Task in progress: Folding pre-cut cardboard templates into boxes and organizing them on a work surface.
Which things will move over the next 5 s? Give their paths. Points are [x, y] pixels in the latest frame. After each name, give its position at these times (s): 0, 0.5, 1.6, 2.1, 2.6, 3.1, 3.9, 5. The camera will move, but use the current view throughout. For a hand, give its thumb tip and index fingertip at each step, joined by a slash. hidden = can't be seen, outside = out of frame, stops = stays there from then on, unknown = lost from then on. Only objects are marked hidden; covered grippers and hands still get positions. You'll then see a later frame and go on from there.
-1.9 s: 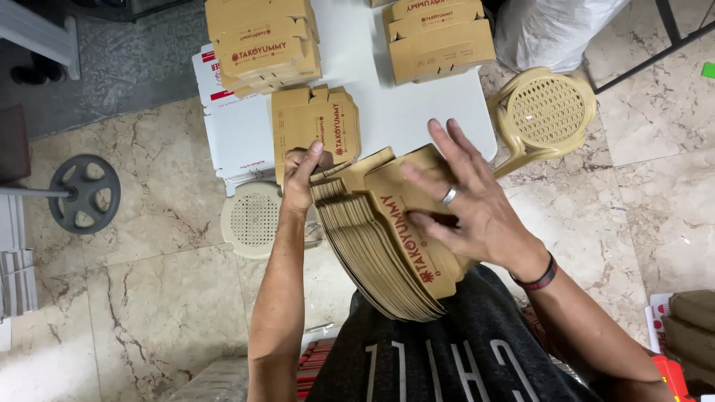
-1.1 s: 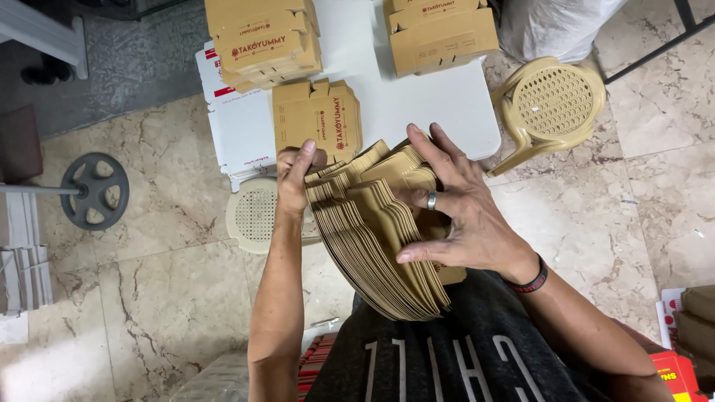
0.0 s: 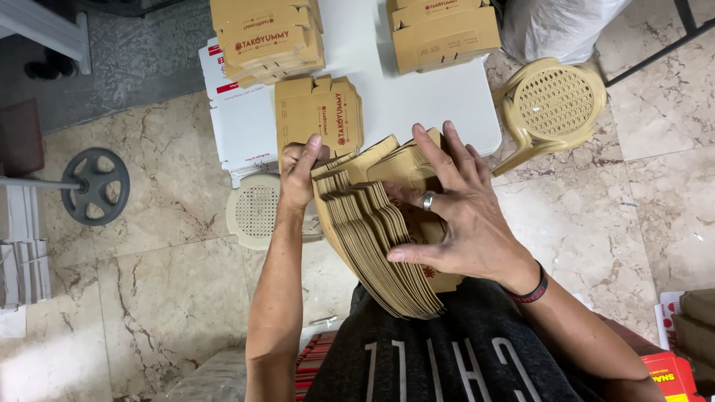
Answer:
stack of brown cardboard box templates: [388, 227] [387, 225] [384, 219] [385, 213] [385, 215] [383, 216] [381, 213] [381, 210]
left hand: [319, 140]/[300, 175] [317, 142]/[304, 175] [318, 135]/[319, 170] [319, 132]/[332, 160] [321, 133]/[320, 169] [319, 136]/[310, 172] [320, 133]/[310, 172] [321, 132]/[327, 164]
right hand: [390, 260]/[388, 200] [394, 264]/[388, 201] [387, 253]/[383, 183] [409, 201]/[384, 185] [388, 252]/[388, 189] [387, 250]/[382, 194] [383, 252]/[380, 187] [384, 246]/[378, 177]

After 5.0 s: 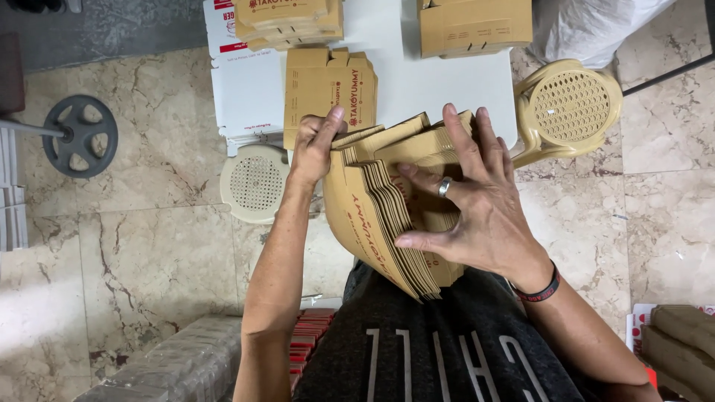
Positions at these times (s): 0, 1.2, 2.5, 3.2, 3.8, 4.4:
stack of brown cardboard box templates: [397, 203] [399, 201] [399, 202] [400, 205] [414, 220] [444, 180]
left hand: [339, 112]/[341, 147] [341, 111]/[341, 147] [341, 111]/[341, 146] [344, 116]/[335, 155] [397, 136]/[388, 162] [483, 96]/[452, 117]
right hand: [401, 244]/[402, 170] [422, 208]/[401, 176] [418, 210]/[398, 181] [405, 249]/[400, 181] [484, 150]/[459, 161] [483, 176]/[476, 181]

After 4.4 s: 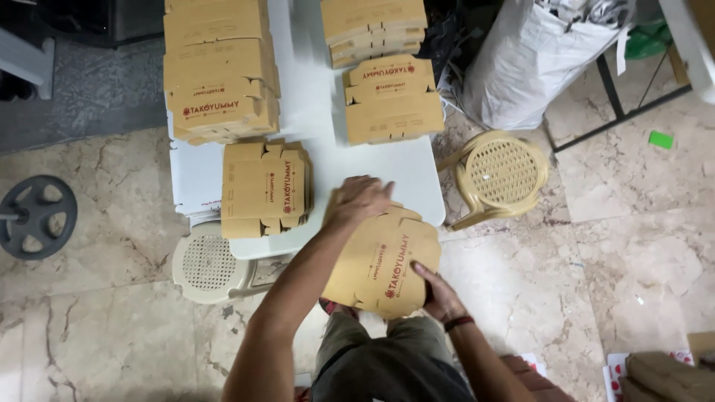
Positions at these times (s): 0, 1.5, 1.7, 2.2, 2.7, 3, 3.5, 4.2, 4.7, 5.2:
stack of brown cardboard box templates: [382, 259] [396, 191] stops
stack of brown cardboard box templates: [266, 188] [259, 187] [261, 189] [235, 188] [229, 188] [246, 209] [245, 248] [153, 297] [120, 302] [89, 323]
left hand: [394, 191]/[375, 206] [250, 200]/[244, 193] [252, 201]/[246, 196] [243, 198]/[234, 191] [237, 193]/[232, 214] [229, 207]/[236, 206] [229, 263]/[221, 238] [169, 295]/[172, 256] [150, 295]/[151, 255] [151, 299]/[151, 261]
right hand: [411, 259]/[413, 259] [297, 193]/[320, 195] [299, 192]/[325, 198] [239, 168]/[282, 179] [281, 198]/[291, 198] [290, 205]/[308, 221] [297, 239]/[325, 251] [145, 332]/[142, 314] [150, 304]/[121, 265] [12, 364]/[50, 359]

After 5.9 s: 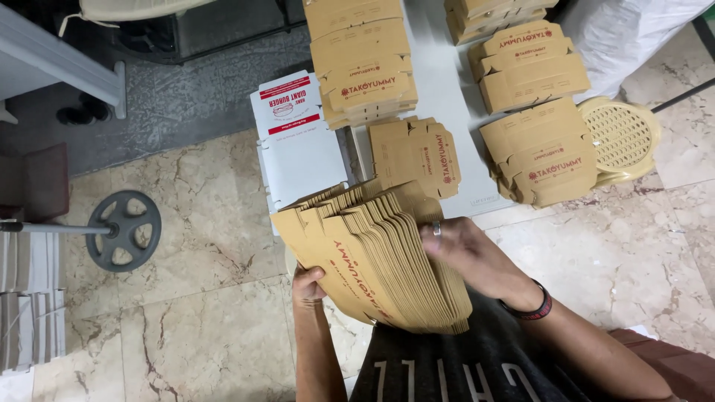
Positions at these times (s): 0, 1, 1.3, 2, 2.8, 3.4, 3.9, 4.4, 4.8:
stack of brown cardboard box templates: [374, 257] [384, 259] [387, 263] [386, 261] [382, 252] [389, 252] stops
left hand: [325, 274]/[317, 236] [327, 273]/[321, 236] [329, 275]/[322, 236] [329, 271]/[319, 232] [327, 270]/[318, 230] [334, 268]/[325, 228] [345, 275]/[336, 240] [338, 271]/[328, 237] [339, 272]/[328, 239]
right hand: [432, 241]/[428, 268] [446, 248]/[418, 244] [430, 279]/[414, 246] [432, 273]/[416, 236] [422, 267]/[417, 236] [430, 260]/[420, 235] [433, 270]/[423, 236] stops

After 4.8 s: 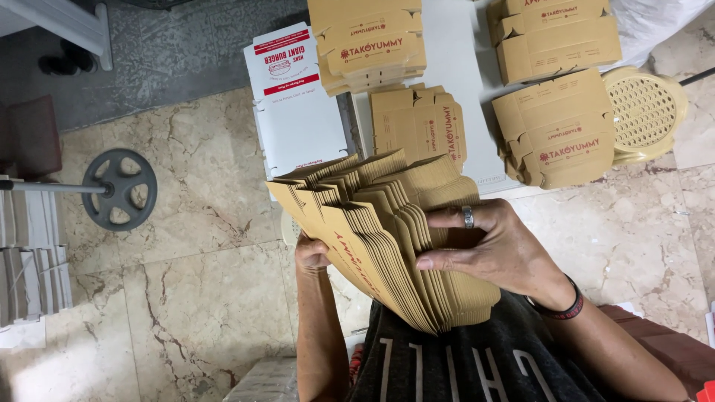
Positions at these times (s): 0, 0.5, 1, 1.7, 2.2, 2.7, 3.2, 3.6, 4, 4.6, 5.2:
stack of brown cardboard box templates: [554, 128] [554, 128] [554, 128] [554, 128] [554, 128] [566, 140] [581, 139] [603, 126] [578, 128] [608, 138] [616, 140]
stack of brown cardboard box templates: [385, 240] [360, 223] [388, 218] [400, 157] [408, 151] stops
thin stack of brown cardboard box templates: hidden hidden [496, 174] [567, 140] [554, 138] hidden hidden hidden hidden hidden hidden
left hand: [333, 253]/[323, 218] [342, 246]/[333, 218] [356, 227]/[354, 207] [382, 156]/[358, 153] [513, 170]/[479, 163] [530, 148]/[491, 145] [535, 147]/[502, 136] [547, 131]/[507, 109] [535, 154]/[507, 125] [560, 161]/[523, 118] [564, 175]/[542, 122]
right hand: [426, 269]/[422, 235] [412, 237]/[405, 154] [503, 193]/[493, 192] [585, 162]/[569, 177] [611, 150]/[629, 148] [600, 130]/[605, 130] [625, 125]/[614, 114] [646, 123]/[636, 99] [612, 138]/[617, 102] [693, 109]/[673, 89] [685, 163]/[673, 155]

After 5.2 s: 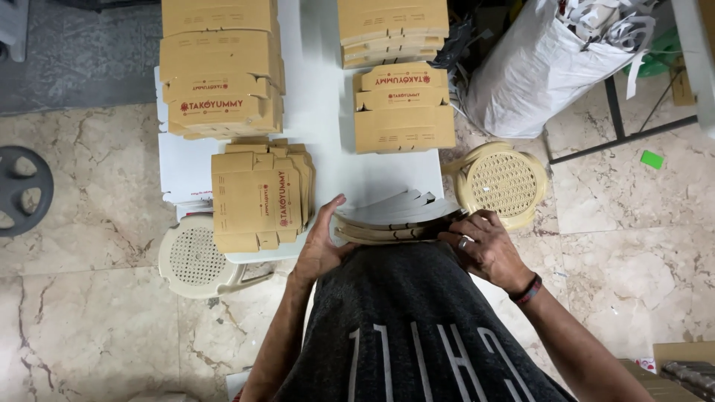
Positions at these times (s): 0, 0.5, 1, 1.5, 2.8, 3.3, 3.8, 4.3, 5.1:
stack of brown cardboard box templates: [397, 221] [399, 214] [394, 208] [400, 206] [390, 218] [396, 220] [395, 218] [399, 219] [390, 219]
left hand: [363, 246]/[345, 193] [385, 231]/[371, 216] [372, 216]/[372, 200] [374, 212]/[381, 204] [380, 215]/[377, 212] [380, 217]/[383, 205] [383, 221]/[383, 204] [382, 224]/[382, 205] [383, 216]/[378, 199]
right hand: [451, 250]/[446, 241] [443, 230]/[438, 225] [450, 241]/[442, 223] [439, 224]/[432, 224] [427, 263]/[412, 253] [435, 215]/[418, 211] [432, 216]/[418, 214] [441, 223]/[429, 219] [428, 231]/[415, 229]

